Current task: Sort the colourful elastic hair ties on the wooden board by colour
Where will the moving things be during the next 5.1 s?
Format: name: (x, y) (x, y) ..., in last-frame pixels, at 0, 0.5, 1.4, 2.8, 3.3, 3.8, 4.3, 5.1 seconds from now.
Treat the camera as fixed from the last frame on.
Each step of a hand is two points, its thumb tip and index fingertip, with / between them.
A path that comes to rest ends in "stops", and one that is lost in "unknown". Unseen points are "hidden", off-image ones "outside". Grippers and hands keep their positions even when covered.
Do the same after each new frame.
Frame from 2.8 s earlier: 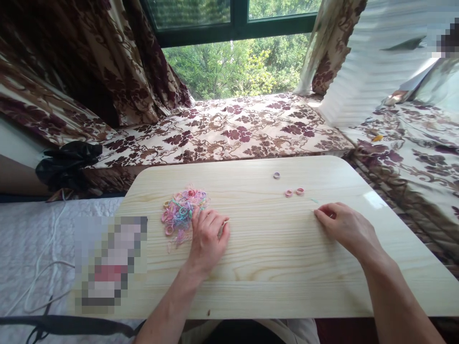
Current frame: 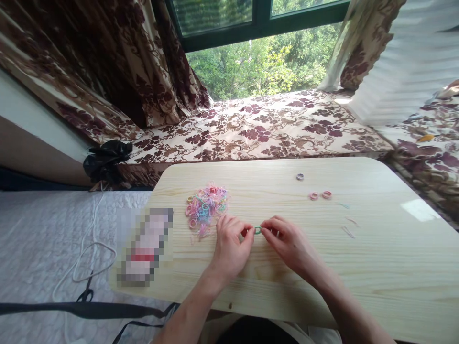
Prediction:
thick green hair tie: (257, 230) (267, 228) (315, 179) stops
left hand: (252, 227)/(254, 235) (245, 225)/(250, 227) (240, 224)/(245, 224) (220, 222)/(223, 221) (212, 222)/(217, 221) (218, 224)/(225, 221) (218, 226)/(220, 229) (218, 223)/(222, 224)
right hand: (263, 226)/(260, 234) (272, 223)/(270, 232) (324, 174)/(322, 181) (315, 193)/(313, 198) (267, 222)/(265, 228) stops

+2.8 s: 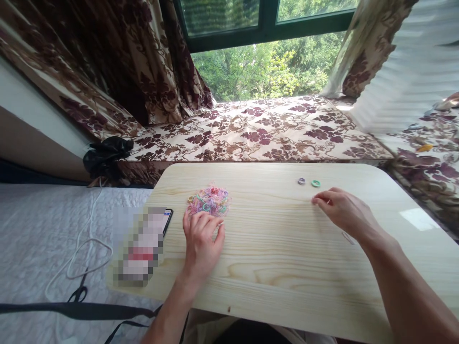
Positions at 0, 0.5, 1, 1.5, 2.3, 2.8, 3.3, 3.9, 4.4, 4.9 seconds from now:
thin teal elastic band: hidden (220, 225) (220, 226) (220, 226) hidden hidden (249, 231) (251, 231) (257, 231) (256, 231)
left hand: (221, 223)/(224, 222) (212, 222)/(217, 222) (219, 225)/(226, 223) (219, 227)/(220, 230) (219, 224)/(222, 225) (219, 222)/(222, 225) (245, 227)/(248, 224) (242, 230)/(248, 229) (251, 230)/(254, 234) (250, 228)/(254, 234)
right hand: (316, 197)/(314, 203) (268, 225)/(266, 231) (269, 225)/(267, 230) (269, 225)/(267, 230) (270, 226)/(267, 229) (269, 226)/(267, 229) (257, 228)/(252, 228) (261, 226)/(258, 234) (263, 226)/(257, 233) (261, 228)/(261, 237)

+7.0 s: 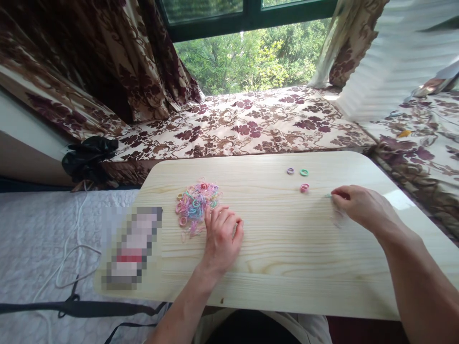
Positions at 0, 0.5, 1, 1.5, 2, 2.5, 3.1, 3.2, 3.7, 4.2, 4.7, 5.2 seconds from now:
thin teal elastic band: hidden hidden (250, 226) (334, 194) (333, 194) hidden hidden hidden hidden hidden hidden hidden
thin pink elastic band: hidden hidden hidden hidden hidden (228, 226) (232, 231) (236, 230) (242, 230) (339, 212) (344, 212) (339, 212)
left hand: (239, 220)/(243, 225) (239, 220)/(244, 225) (245, 223)/(248, 227) (238, 220)/(243, 218) (230, 219)/(236, 217) (226, 228)/(225, 230) (228, 228)/(230, 235) (231, 230)/(234, 237) (237, 234)/(240, 236) (235, 228)/(240, 227) (234, 229)/(238, 228) (228, 227)/(232, 226)
right hand: (336, 193)/(332, 197) (336, 192)/(335, 194) (254, 225)/(249, 225) (337, 193)/(336, 196) (338, 195)/(335, 195) (251, 227)/(245, 230) (249, 229)/(243, 228) (248, 231)/(241, 228) (247, 232)/(242, 236) (344, 216)/(339, 214) (348, 212)/(347, 214) (346, 213)/(345, 214)

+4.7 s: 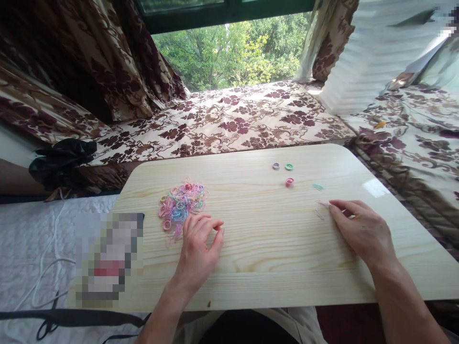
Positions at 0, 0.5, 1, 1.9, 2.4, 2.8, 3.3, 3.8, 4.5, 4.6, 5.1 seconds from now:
thin lilac elastic band: hidden hidden hidden hidden hidden hidden hidden (225, 238) (230, 235) (230, 236) (280, 220)
left hand: (219, 229)/(224, 227) (213, 227)/(218, 226) (198, 225)/(203, 223) (193, 223)/(197, 228) (197, 224)/(201, 229) (196, 227)/(197, 223) (198, 222)/(201, 229) (220, 235)/(224, 240) (225, 235)/(228, 239) (224, 235)/(228, 238) (216, 229)/(221, 228)
right hand: (330, 203)/(329, 205) (327, 204)/(327, 205) (316, 214)/(315, 210) (253, 230)/(250, 232) (253, 229)/(250, 231) (254, 230)/(250, 231) (252, 229)/(248, 229) (232, 237)/(232, 239) (236, 236)/(231, 242) (237, 236)/(231, 243) (283, 220)/(280, 224)

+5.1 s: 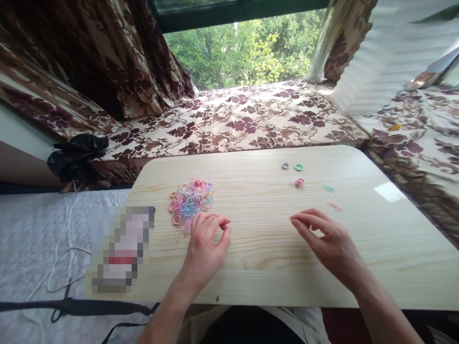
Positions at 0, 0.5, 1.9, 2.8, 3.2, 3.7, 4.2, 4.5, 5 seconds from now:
thin lilac elastic band: (290, 220) (330, 216) stops
thin pink elastic band: hidden hidden hidden hidden (229, 234) (239, 237) (288, 218) (337, 204) (337, 205)
left hand: (226, 226)/(231, 225) (224, 228)/(229, 226) (196, 230)/(197, 234) (197, 229)/(201, 235) (223, 234)/(228, 240) (233, 238)/(238, 240) (222, 231)/(228, 226) stops
right hand: (294, 220)/(290, 224) (339, 212)/(333, 213) (263, 231)/(260, 235) (264, 232)/(261, 234) (249, 237)/(241, 236) (246, 237)/(240, 239) (293, 218)/(289, 221) (341, 203)/(340, 206) (341, 205)/(340, 207)

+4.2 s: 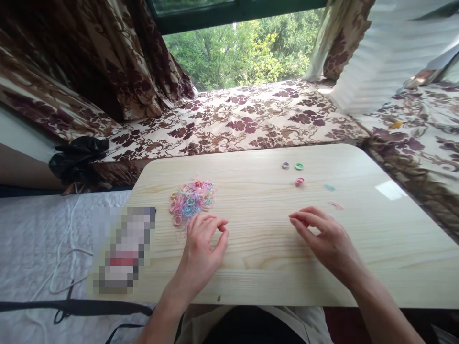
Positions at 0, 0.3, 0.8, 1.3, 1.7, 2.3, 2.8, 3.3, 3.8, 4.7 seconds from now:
thin pink elastic band: (289, 217) (338, 203) stops
thin teal elastic band: hidden hidden hidden hidden hidden hidden (213, 229) (241, 234) (255, 229) (334, 188)
left hand: (223, 231)/(229, 226) (222, 231)/(228, 226) (222, 230)/(227, 227) (197, 221)/(201, 223) (189, 228)/(192, 230) (189, 230)/(191, 234) (209, 230)/(213, 235) (235, 234)/(240, 239) (229, 227)/(234, 232) (221, 219)/(225, 219)
right hand: (294, 218)/(290, 220) (342, 202)/(340, 205) (342, 203)/(341, 206) (308, 214)/(307, 214) (255, 231)/(252, 236) (256, 232)/(253, 235) (256, 231)/(254, 235) (251, 235)/(245, 236) (261, 228)/(256, 235) (341, 187)/(338, 191)

